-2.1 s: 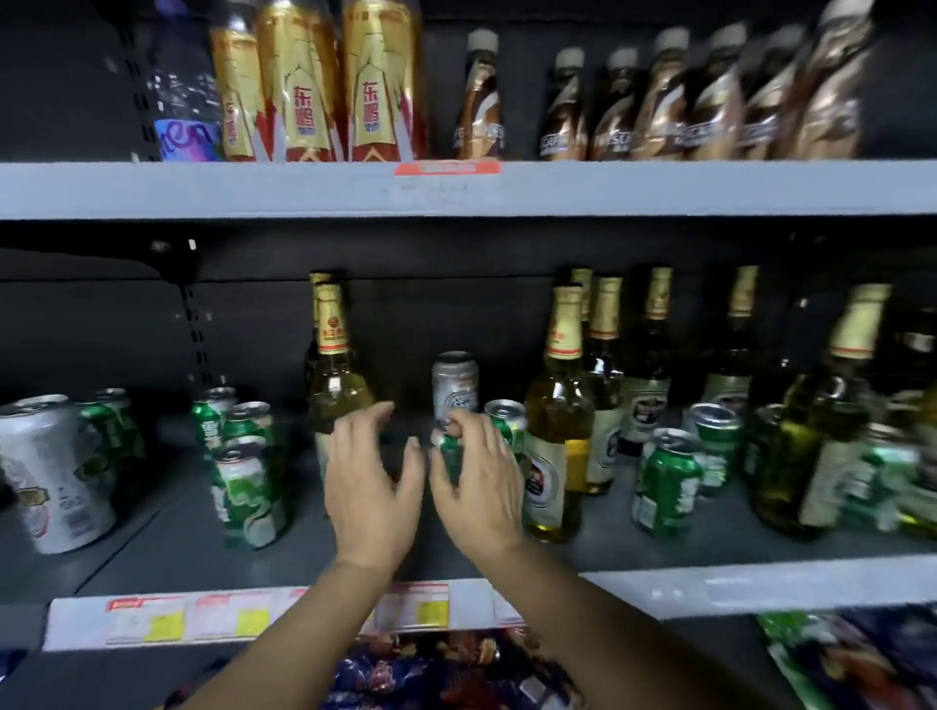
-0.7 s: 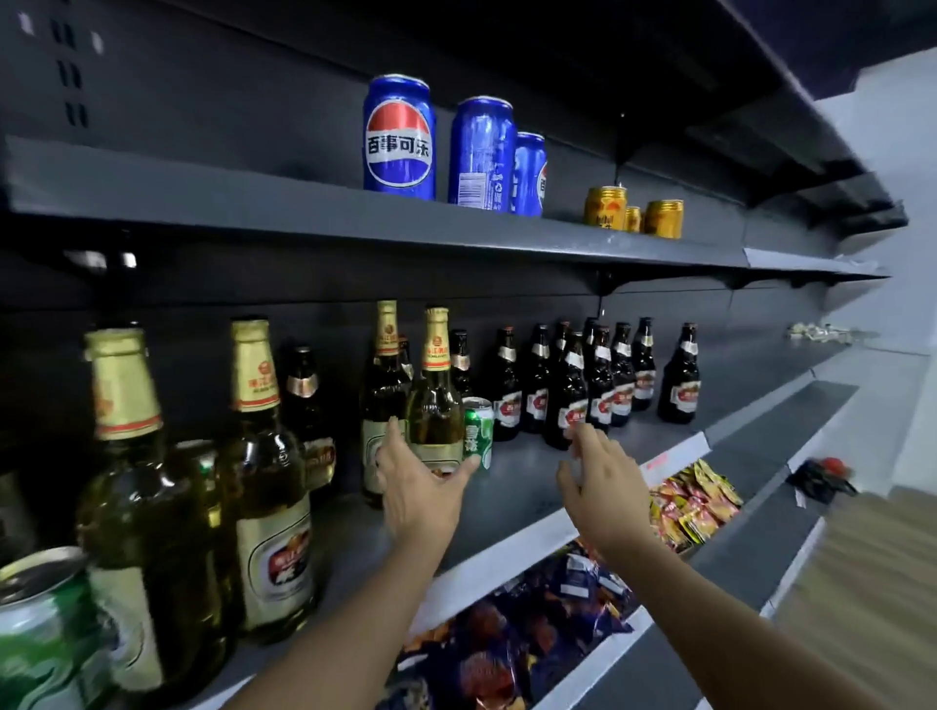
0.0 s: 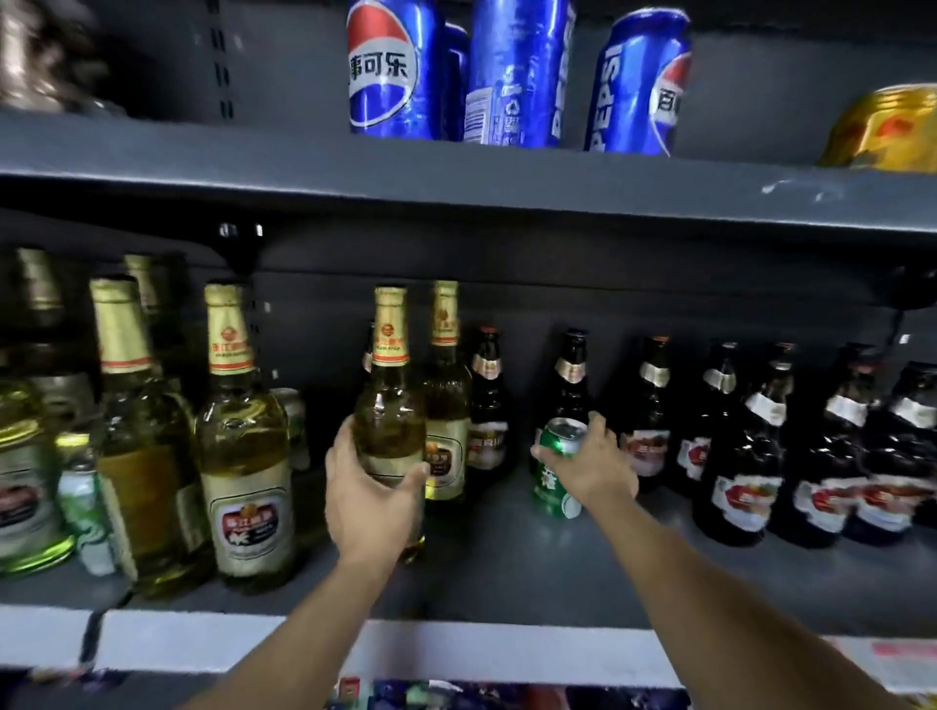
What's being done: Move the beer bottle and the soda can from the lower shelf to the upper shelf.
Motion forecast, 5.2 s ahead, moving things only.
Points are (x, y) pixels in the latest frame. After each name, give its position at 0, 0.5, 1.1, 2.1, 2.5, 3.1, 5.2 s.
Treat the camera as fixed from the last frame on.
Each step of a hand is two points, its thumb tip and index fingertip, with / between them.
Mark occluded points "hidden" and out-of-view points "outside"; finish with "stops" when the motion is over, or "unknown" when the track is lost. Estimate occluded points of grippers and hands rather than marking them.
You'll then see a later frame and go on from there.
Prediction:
tall gold-necked beer bottle: (391, 432) (371, 422) (371, 430) stops
green drink can: (561, 467) (488, 489) (480, 494) stops
dark beer bottle with red cap: outside outside outside outside hidden hidden (670, 466)
left hand: (424, 465)/(359, 412) (407, 462)/(332, 411) (441, 459)/(417, 413) unknown
right hand: (534, 446)/(590, 417) (455, 477)/(504, 446) (583, 467)/(609, 458) unknown

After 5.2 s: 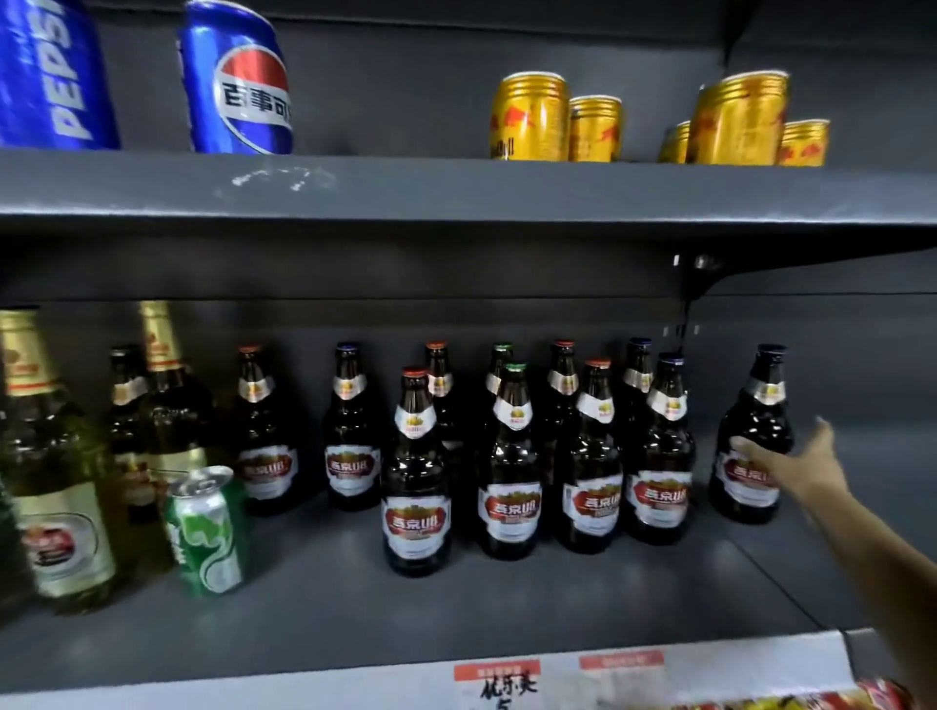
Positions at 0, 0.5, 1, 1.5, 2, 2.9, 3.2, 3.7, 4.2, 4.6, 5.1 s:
tall gold-necked beer bottle: (51, 476) (51, 476) (51, 476) (51, 476) (51, 476) (45, 425) (41, 428) (27, 427) stops
tall gold-necked beer bottle: (179, 425) (179, 425) (179, 425) (179, 425) (179, 425) (179, 425) (179, 425) (189, 423) (107, 465) (92, 467) (93, 471)
green drink can: (208, 530) (208, 530) (188, 542) (166, 555) (102, 541) (147, 529) (152, 526) (166, 536) (174, 544) (125, 555) outside
dark beer bottle with blue cap: (753, 439) (624, 452) (476, 466) (302, 483) (308, 476) stops

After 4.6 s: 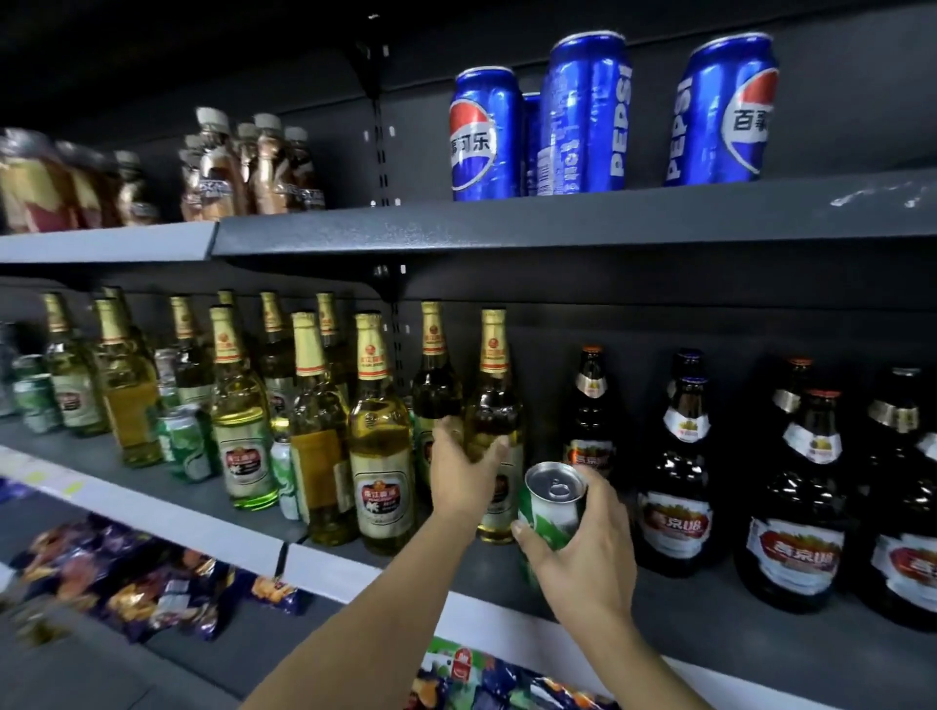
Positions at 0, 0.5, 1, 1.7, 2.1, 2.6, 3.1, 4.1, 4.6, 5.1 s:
green drink can: (552, 515) (255, 507) (120, 463) (150, 440) (145, 442) (145, 442) (145, 442) (145, 442) (145, 442) hidden
tall gold-necked beer bottle: (240, 422) (240, 422) (240, 422) (240, 422) (240, 422) (252, 412) (204, 402) (228, 418) stops
tall gold-necked beer bottle: (321, 442) (321, 442) (321, 442) (321, 442) (321, 442) (321, 442) (335, 436) (289, 423) stops
green drink can: (287, 477) (287, 477) (287, 477) (287, 477) (287, 477) (287, 477) (287, 477) (246, 462) stops
left hand: (506, 438)/(462, 415) (255, 577)/(259, 496) (121, 484)/(121, 444) (162, 451)/(144, 427) (156, 420)/(138, 393) (252, 433)/(231, 402) (200, 418)/(154, 382) (259, 461)/(267, 412) (304, 476)/(318, 457) (439, 512)/(456, 487)
right hand: (517, 530)/(567, 468) (228, 524)/(276, 456) (86, 469)/(139, 418) (172, 432)/(202, 390) (140, 409)/(149, 378) (282, 386)/(320, 351) (305, 363)/(342, 344) (266, 357)/(306, 340) (479, 439)/(521, 439) (506, 485)/(496, 487)

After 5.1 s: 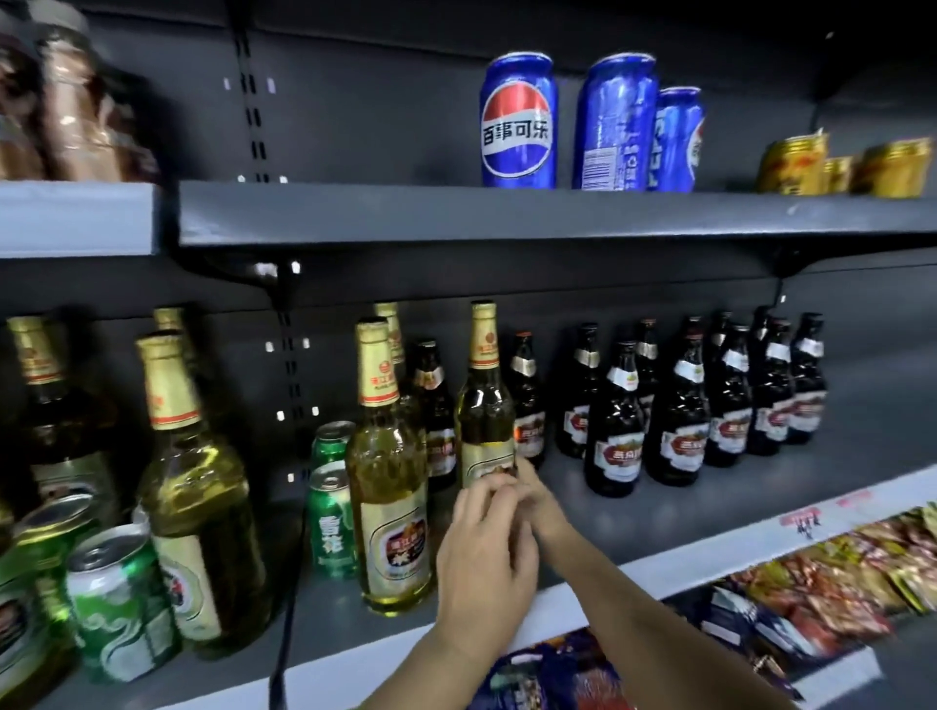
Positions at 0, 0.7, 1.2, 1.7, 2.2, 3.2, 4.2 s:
tall gold-necked beer bottle: (486, 417) (457, 432) (507, 419) (507, 419) (507, 419) (462, 415) (447, 392)
dark beer bottle with green cap: (433, 422) (433, 422) (433, 422) (433, 422) (433, 422) (445, 414) (560, 430)
left hand: (524, 518)/(534, 485) (501, 450)/(443, 433) (601, 428)/(535, 402) (641, 457)/(585, 418) (623, 426)/(577, 390) (475, 457)/(430, 408) (513, 473)/(474, 426)
right hand: (503, 477)/(491, 482) (604, 498)/(575, 473) (657, 443)/(652, 420) (668, 429)/(699, 387) (680, 413)/(702, 375) (428, 373)/(440, 358) (552, 371)/(559, 337)

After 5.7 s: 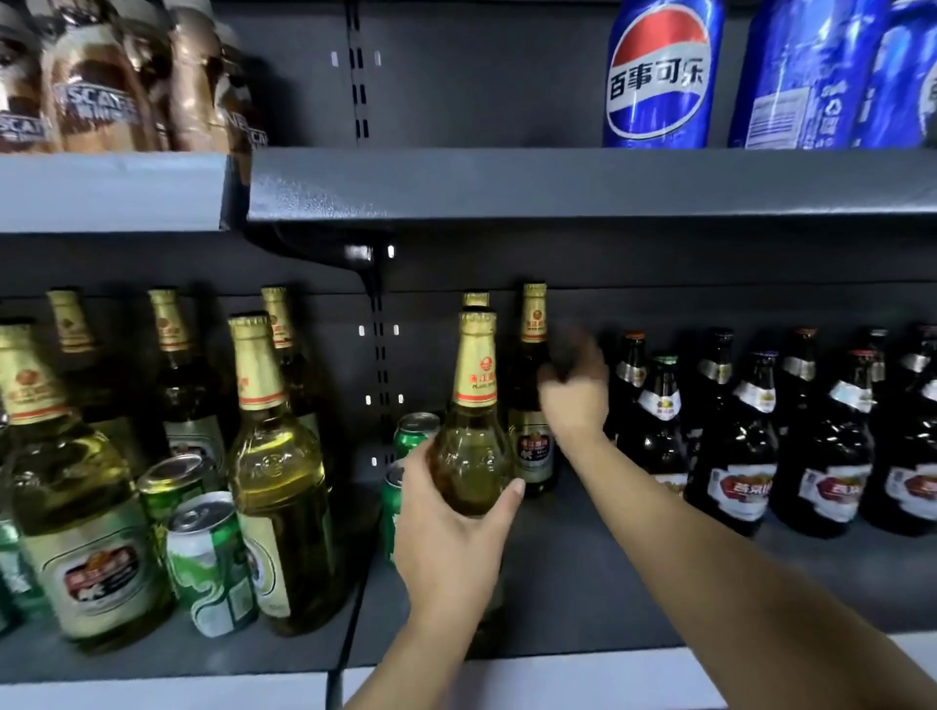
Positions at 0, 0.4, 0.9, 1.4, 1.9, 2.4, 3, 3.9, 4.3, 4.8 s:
tall gold-necked beer bottle: (476, 366) (476, 366) (476, 366) (476, 366) (476, 366) (476, 366) (476, 423) (442, 398) stops
tall gold-necked beer bottle: (281, 490) (281, 490) (281, 490) (281, 490) (281, 490) (281, 490) (281, 490) (281, 490) (284, 488) (368, 451)
tall gold-necked beer bottle: (473, 476) (548, 442) (555, 444) stops
green drink can: (395, 512) (395, 512) (395, 512) (368, 518) (356, 506) stops
green drink can: (417, 444) (417, 444) (417, 444) (417, 444) (423, 461) (368, 450) stops
left hand: (525, 485)/(450, 442) (597, 453)/(521, 418) (479, 421)/(437, 396) (389, 501)/(381, 443) (411, 443)/(410, 404) (379, 434)/(379, 420) (500, 441)/(468, 402) (346, 398)/(294, 338) (288, 475)/(278, 397) (386, 450)/(353, 374)
right hand: (538, 367)/(562, 340) (527, 369)/(546, 332) (539, 363)/(564, 319) (539, 365)/(562, 318) (538, 367)/(564, 319) (539, 368)/(566, 319) (539, 368)/(560, 329) (466, 354)/(461, 320) (216, 388)/(265, 371) (352, 355)/(371, 333)

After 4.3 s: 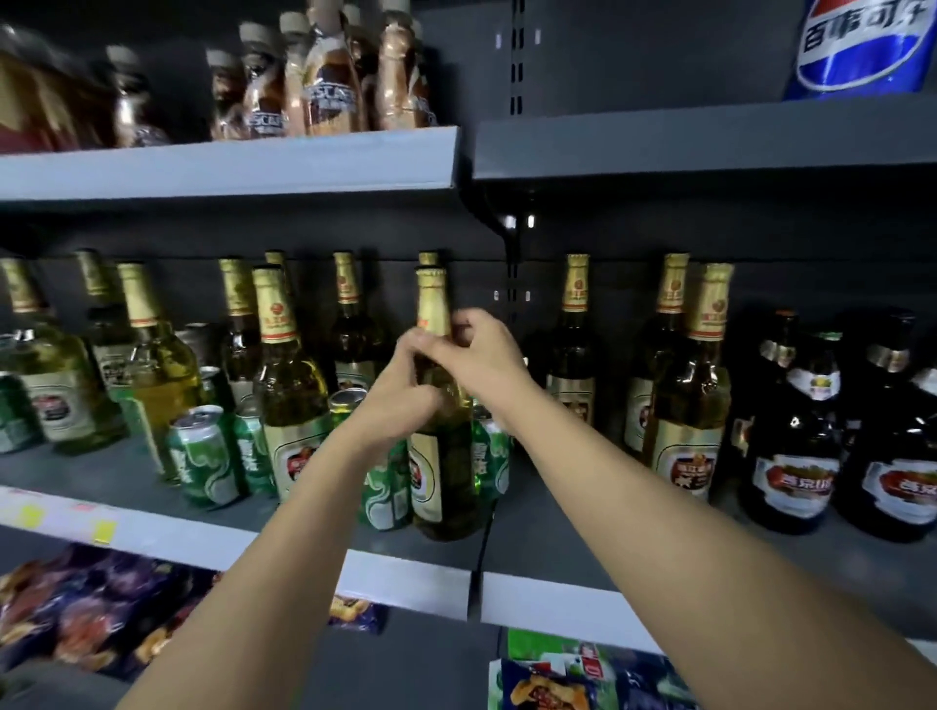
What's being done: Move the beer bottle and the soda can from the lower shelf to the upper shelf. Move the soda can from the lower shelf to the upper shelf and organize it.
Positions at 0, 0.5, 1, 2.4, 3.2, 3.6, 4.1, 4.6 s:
tall gold-necked beer bottle: (441, 417) (508, 393) (594, 397) (580, 410) (580, 410) hidden hidden hidden
green drink can: (385, 483) (385, 483) (385, 483) (381, 484) outside outside outside outside
green drink can: (490, 454) (490, 454) (490, 454) (481, 455) (103, 675) outside outside outside
left hand: (448, 405)/(440, 342) (532, 393)/(502, 327) (612, 418)/(583, 354) (418, 455)/(393, 413) (40, 656)/outside outside outside outside
right hand: (404, 326)/(433, 318) (508, 308)/(523, 291) (605, 330)/(602, 310) (454, 435)/(474, 397) (43, 645)/(86, 556) outside outside outside

